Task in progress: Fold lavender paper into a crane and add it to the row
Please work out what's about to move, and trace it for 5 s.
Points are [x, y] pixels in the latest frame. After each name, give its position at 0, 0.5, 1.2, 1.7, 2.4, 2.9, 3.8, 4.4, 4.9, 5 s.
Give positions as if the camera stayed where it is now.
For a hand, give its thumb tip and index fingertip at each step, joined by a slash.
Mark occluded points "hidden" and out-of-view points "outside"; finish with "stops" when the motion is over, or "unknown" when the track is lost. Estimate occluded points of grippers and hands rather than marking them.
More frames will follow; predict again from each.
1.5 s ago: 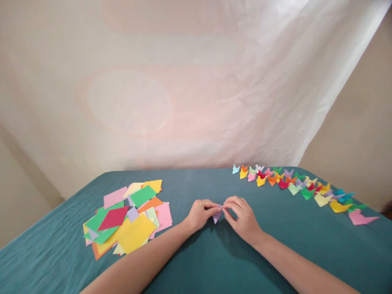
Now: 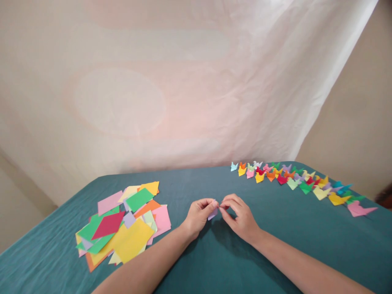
left hand: [218, 203]/[220, 208] [219, 203]/[224, 207] [217, 208]/[218, 209] [217, 211]/[218, 212] [217, 213]/[216, 213] [219, 210]/[220, 213] [218, 209]/[217, 211] [217, 209]/[216, 212] [217, 211]/[217, 213] [218, 212]/[217, 214]
right hand: [224, 209]/[222, 209] [223, 209]/[221, 210] [222, 209]/[222, 210] [221, 211]/[224, 215] [220, 213]/[221, 215] [219, 213]/[217, 216] [219, 212]/[221, 221] [218, 212]/[223, 222] stops

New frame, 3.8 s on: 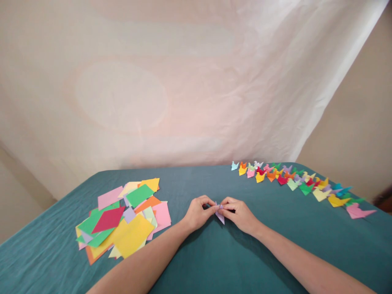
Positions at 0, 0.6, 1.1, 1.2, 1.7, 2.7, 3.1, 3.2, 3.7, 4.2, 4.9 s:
right hand: [219, 210]/[221, 218] [219, 209]/[223, 220] [220, 210]/[224, 220] [220, 210]/[224, 219] [220, 210]/[224, 218] [220, 209]/[222, 215] [220, 208]/[222, 213] [220, 208]/[220, 213] [220, 208]/[219, 210] stops

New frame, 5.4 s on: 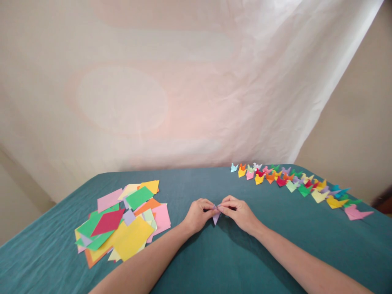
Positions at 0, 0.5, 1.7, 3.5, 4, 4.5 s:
lavender paper crane: [216, 216] [216, 215] [216, 211] [214, 210] [217, 211] [222, 222]
left hand: [219, 211]/[220, 213] [218, 210]/[220, 213] [217, 208]/[216, 211] [215, 207]/[215, 211] [218, 209]/[217, 200] [221, 222]/[215, 207]

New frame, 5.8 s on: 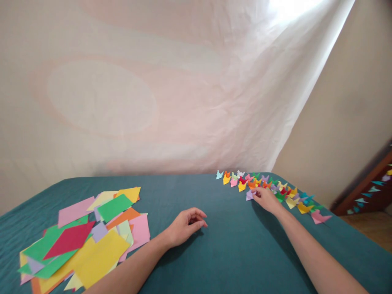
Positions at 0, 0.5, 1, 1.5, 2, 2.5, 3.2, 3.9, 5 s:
lavender paper crane: [251, 195] [250, 195] [206, 225] [206, 224] [206, 222] [208, 221] [208, 223] [209, 219] [250, 191]
left hand: [206, 223]/[206, 219] [206, 223]/[206, 219] [207, 232]/[206, 230] [209, 233]/[205, 234] [207, 228]/[200, 233] [195, 224]/[203, 213] [195, 222]/[203, 217] [193, 221]/[204, 217] [196, 222]/[204, 221]
right hand: [254, 195]/[251, 193] [251, 195]/[248, 189] [208, 225]/[201, 215] [205, 227]/[202, 219] [207, 225]/[201, 214] [211, 222]/[205, 214] [211, 223]/[206, 212] [214, 217]/[215, 220] [255, 193]/[254, 194]

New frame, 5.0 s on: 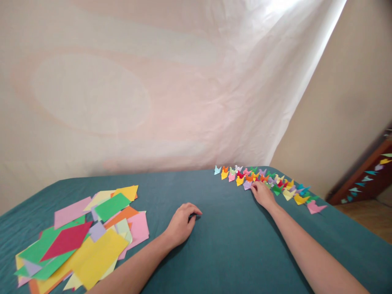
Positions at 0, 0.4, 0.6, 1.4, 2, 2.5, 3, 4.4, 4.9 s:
left hand: [194, 217]/[202, 217] [195, 218]/[203, 217] [195, 217]/[203, 217] [195, 218]/[203, 218] [195, 218]/[202, 218] [195, 219]/[203, 219] [193, 220]/[199, 214] [103, 207]/[100, 211] [98, 201]/[95, 204]
right hand: [253, 187]/[252, 188] [252, 187]/[252, 188] [252, 187]/[252, 188] [250, 186]/[251, 186] [247, 188]/[250, 179] unknown

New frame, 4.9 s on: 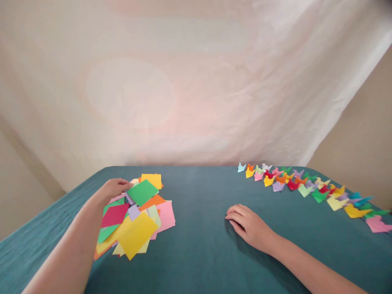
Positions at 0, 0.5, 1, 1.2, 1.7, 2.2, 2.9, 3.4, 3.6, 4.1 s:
light green paper square: hidden [125, 185] [125, 185] [125, 185] hidden hidden [165, 180] [216, 219] stops
right hand: [233, 222]/[226, 221] [233, 223]/[225, 223] [233, 224]/[226, 224] [233, 224]/[226, 223] [233, 224]/[226, 224] [233, 225]/[226, 224] [231, 225]/[225, 222] [230, 219]/[234, 232] stops

